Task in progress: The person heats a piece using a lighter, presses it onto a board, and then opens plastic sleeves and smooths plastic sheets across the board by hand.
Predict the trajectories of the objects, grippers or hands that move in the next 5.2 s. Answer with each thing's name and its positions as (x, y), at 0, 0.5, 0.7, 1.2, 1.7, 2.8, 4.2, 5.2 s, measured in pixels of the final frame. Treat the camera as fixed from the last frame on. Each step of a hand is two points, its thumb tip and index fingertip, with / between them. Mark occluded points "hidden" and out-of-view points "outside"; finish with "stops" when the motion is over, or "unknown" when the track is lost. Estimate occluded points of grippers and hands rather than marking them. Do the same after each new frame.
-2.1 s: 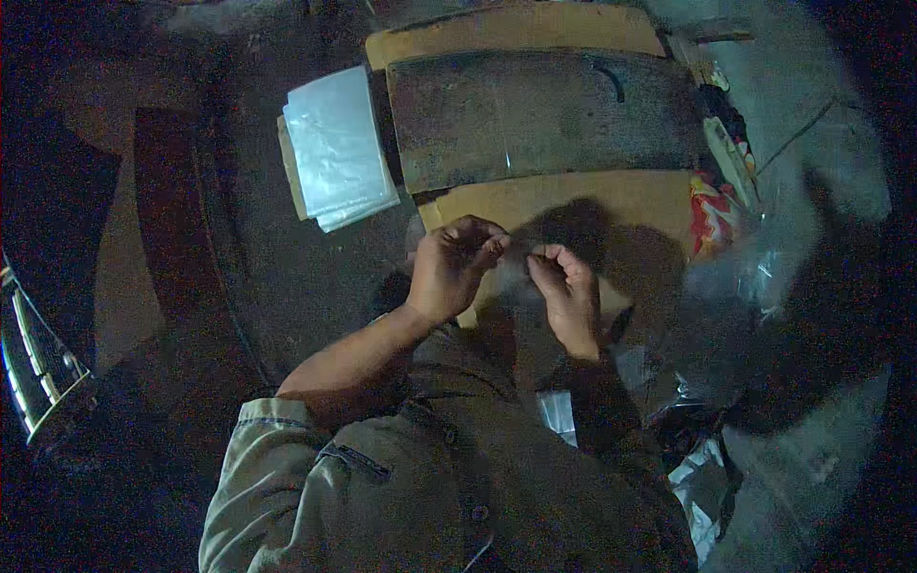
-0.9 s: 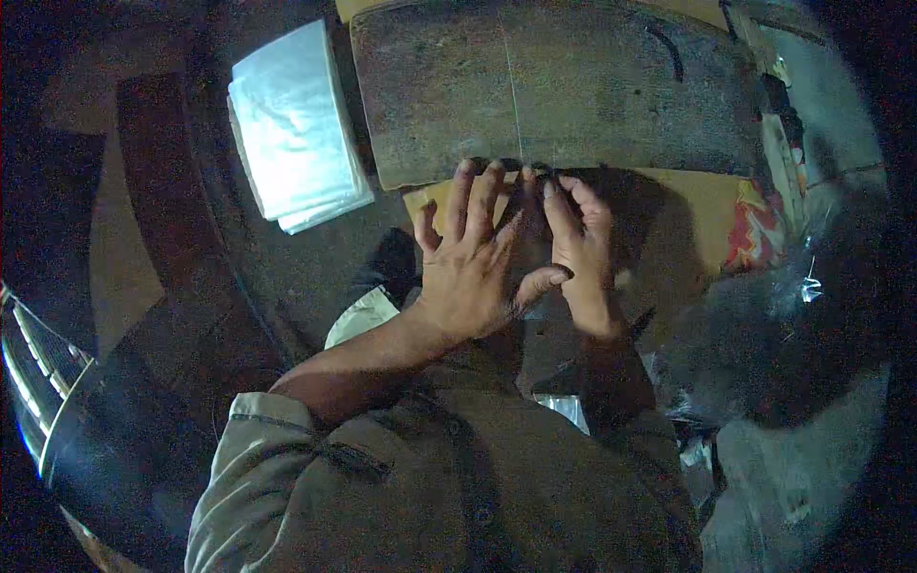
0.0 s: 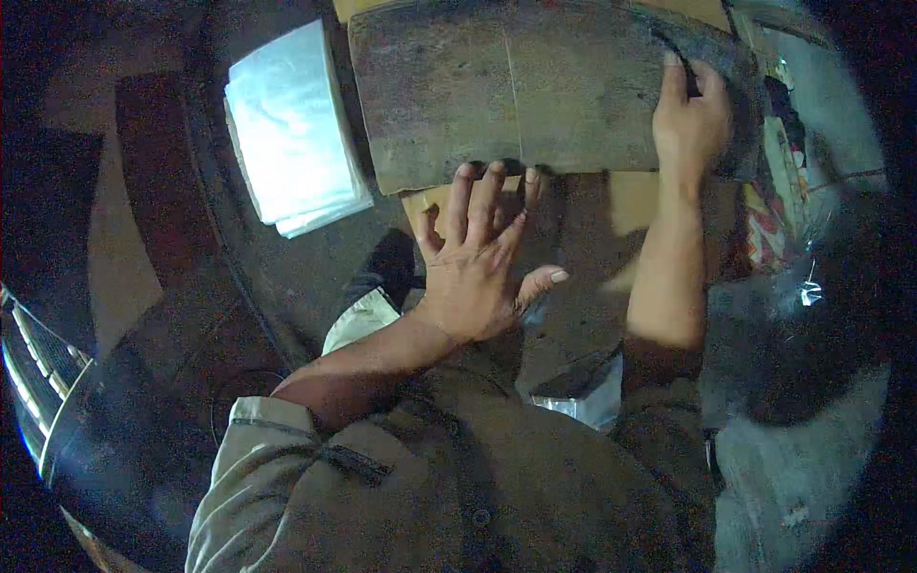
curved dark incense coil piece: (683, 62) (647, 79) (566, 148) (548, 154) (578, 131) (548, 157) (593, 258) (525, 409)
left hand: (561, 277)/(535, 186) (562, 275)/(538, 185) (562, 274)/(535, 183) (561, 275)/(536, 183) (562, 273)/(531, 179) (556, 270)/(540, 182) (511, 332)/(507, 288) (491, 440)/(496, 437)
right hand: (670, 56)/(692, 61) (661, 100)/(667, 93) (590, 165)/(593, 150) (575, 171)/(573, 155) (598, 154)/(605, 140) (570, 178)/(576, 163) (615, 280)/(607, 263) (517, 431)/(516, 409)

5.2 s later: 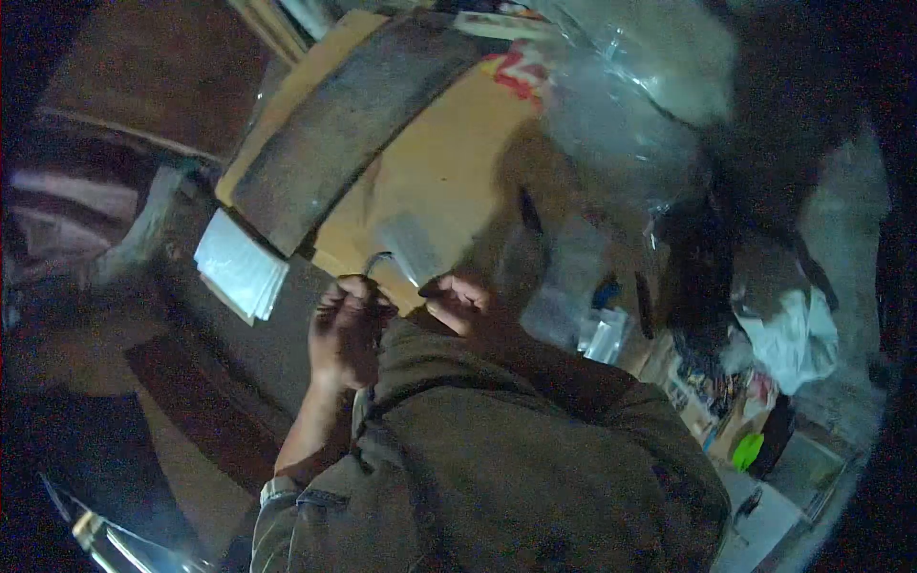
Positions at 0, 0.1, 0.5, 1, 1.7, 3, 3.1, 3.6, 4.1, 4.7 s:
curved dark incense coil piece: (374, 261) (363, 254) (390, 269) (395, 317) (323, 359) (329, 373) (333, 368) (337, 374) (345, 368) (345, 368)
blue lighter: (606, 294) (606, 294) hidden hidden (400, 346) (382, 372) (387, 367) (390, 370) stops
left hand: (357, 283)/(368, 286) (350, 279)/(360, 281) (372, 299)/(377, 297) (377, 342)/(384, 342) (310, 388)/(317, 382) (323, 400)/(327, 397) (325, 396)/(329, 394) (333, 402)/(335, 399) (335, 397)/(339, 394) (336, 395)/(340, 390)
right hand: (430, 303)/(424, 295) (466, 308)/(463, 296) (613, 289)/(624, 274) (620, 279)/(635, 270) (398, 319)/(386, 311) (362, 340)/(364, 352) (370, 333)/(365, 347) (374, 332)/(369, 342) (377, 336)/(375, 349) (381, 339)/(379, 351)

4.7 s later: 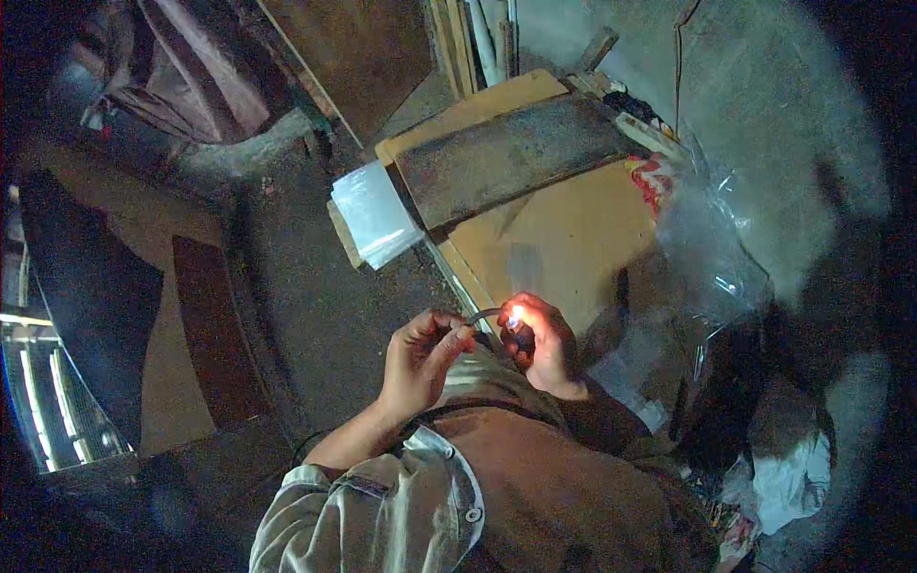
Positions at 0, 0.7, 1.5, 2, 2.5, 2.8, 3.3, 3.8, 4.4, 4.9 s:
curved dark incense coil piece: (486, 312) (483, 308) (485, 306) (484, 307) (484, 310) (483, 309) (482, 305) (481, 288) (482, 304) (510, 293)
blue lighter: (521, 334) (521, 334) (523, 333) (521, 332) (520, 334) (520, 334) (522, 333) (602, 344) hidden hidden
left hand: (464, 332)/(466, 331) (463, 328)/(465, 329) (465, 325)/(468, 326) (461, 329)/(463, 328) (463, 330)/(465, 329) (463, 328)/(465, 329) (461, 324)/(465, 323) (452, 305)/(457, 312) (460, 312)/(470, 312) (478, 308)/(484, 306)
right hand: (523, 305)/(509, 318) (521, 302)/(510, 318) (521, 301)/(511, 314) (520, 303)/(508, 316) (520, 304)/(509, 316) (520, 303)/(509, 315) (521, 301)/(510, 317) (622, 317)/(598, 325) (694, 412)/(694, 419) (689, 376)/(684, 374)

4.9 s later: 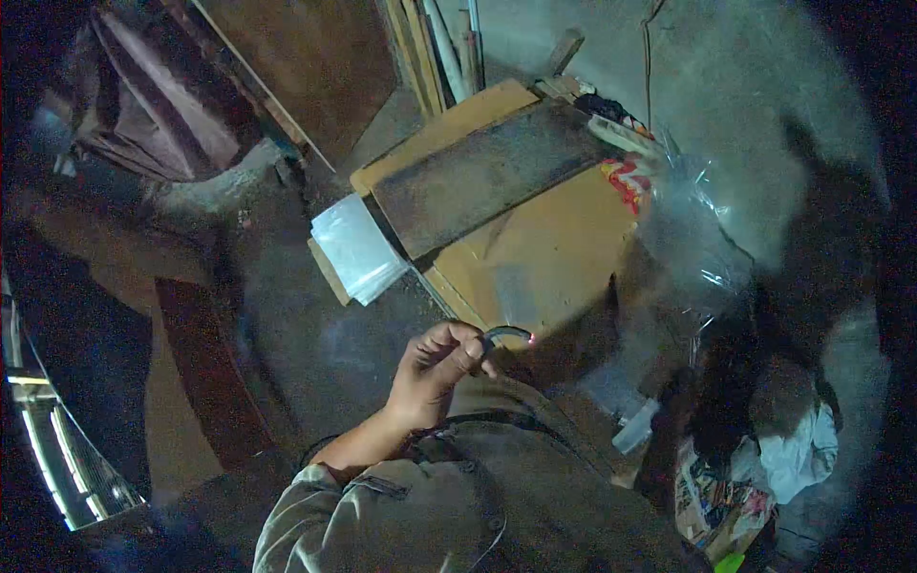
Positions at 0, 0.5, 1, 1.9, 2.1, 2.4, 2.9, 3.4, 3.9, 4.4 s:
curved dark incense coil piece: (506, 329) (509, 336) (506, 335) (498, 345) (497, 345) (498, 345) (498, 351) (498, 353) (501, 349) (487, 312)
blue lighter: hidden (554, 361) (543, 354) (533, 360) (535, 362) (534, 361) (533, 363) (532, 363) (537, 364) (594, 355)
left hand: (476, 348)/(481, 345) (480, 354)/(482, 353) (477, 351)/(476, 349) (475, 359)/(473, 355) (477, 358)/(475, 353) (474, 359)/(471, 357) (475, 365)/(476, 355) (476, 367)/(475, 357) (476, 363)/(475, 353) (463, 326)/(461, 323)
right hand: (685, 371)/(680, 370) (555, 328)/(541, 339) (552, 327)/(534, 328) (541, 330)/(524, 335) (539, 330)/(522, 338) (542, 330)/(523, 336) (541, 332)/(521, 339) (541, 333)/(518, 341) (543, 333)/(523, 347) (595, 349)/(591, 344)

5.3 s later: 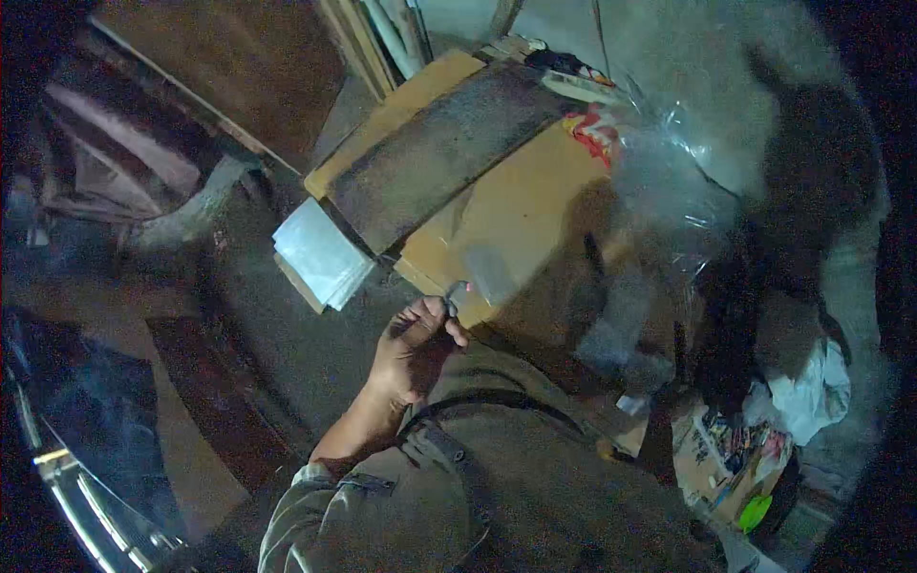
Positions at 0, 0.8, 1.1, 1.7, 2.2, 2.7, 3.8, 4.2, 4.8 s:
curved dark incense coil piece: (456, 291) (455, 309) (471, 264) (493, 200) (505, 165) (507, 159) (435, 194) (430, 191) (470, 95)
left hand: (428, 306)/(437, 312) (456, 329)/(479, 335) (455, 324)/(479, 326) (465, 315)/(478, 317) (446, 309)/(452, 304) (454, 293)/(441, 268) (456, 255)/(438, 217) (458, 256)/(438, 218) (455, 257)/(441, 226)
right hand: (674, 373)/(681, 372) (474, 317)/(469, 324) (601, 182)/(598, 179) (602, 160)/(599, 156) (511, 171)/(516, 181) (515, 166)/(518, 172) (452, 200)/(452, 194) (447, 198)/(446, 192) (478, 98)/(486, 99)

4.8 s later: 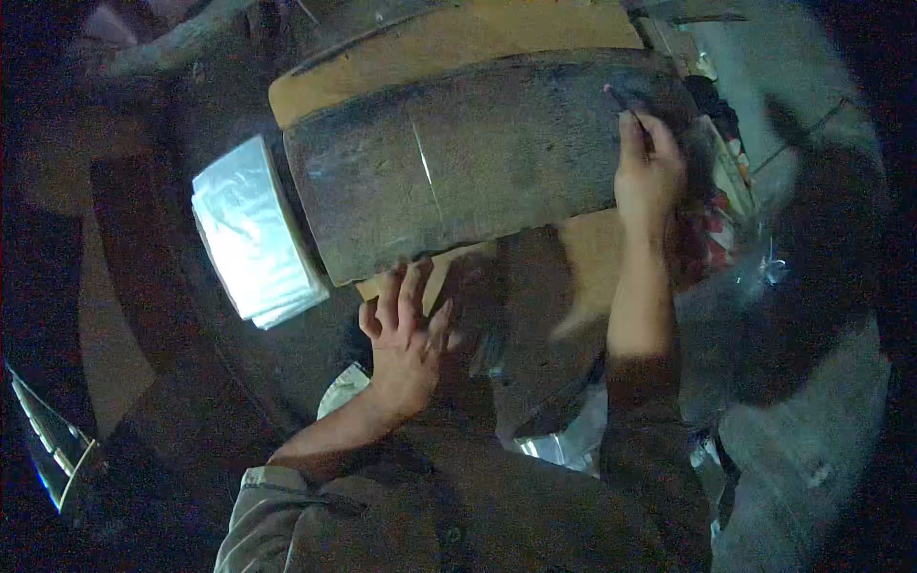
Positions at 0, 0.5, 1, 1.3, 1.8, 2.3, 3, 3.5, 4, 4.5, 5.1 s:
curved dark incense coil piece: (620, 102) (611, 82) (617, 90) stops
clear plastic sleeve: (434, 201) (435, 222) (435, 271) (442, 328) (419, 509) (399, 559) (393, 564) outside outside (385, 558) (402, 538)
left hand: (448, 333)/(450, 286) (438, 303)/(419, 265) (438, 333)/(446, 332) (405, 344)/(446, 329) (349, 481)/(415, 470) (390, 560)/(406, 541) (380, 548)/(395, 544) (346, 559)/(372, 557) (330, 546)/(373, 551) (303, 534)/(368, 521) (275, 534)/(334, 517)
right hand: (628, 116)/(633, 119) (617, 112)/(633, 107) (492, 286)/(478, 291) (488, 321)/(483, 320) (494, 512)/(489, 488) (445, 534)/(442, 521) (432, 546)/(428, 531) outside/(451, 556) (452, 568)/(449, 552) (483, 546)/(469, 529) (517, 511)/(517, 500)

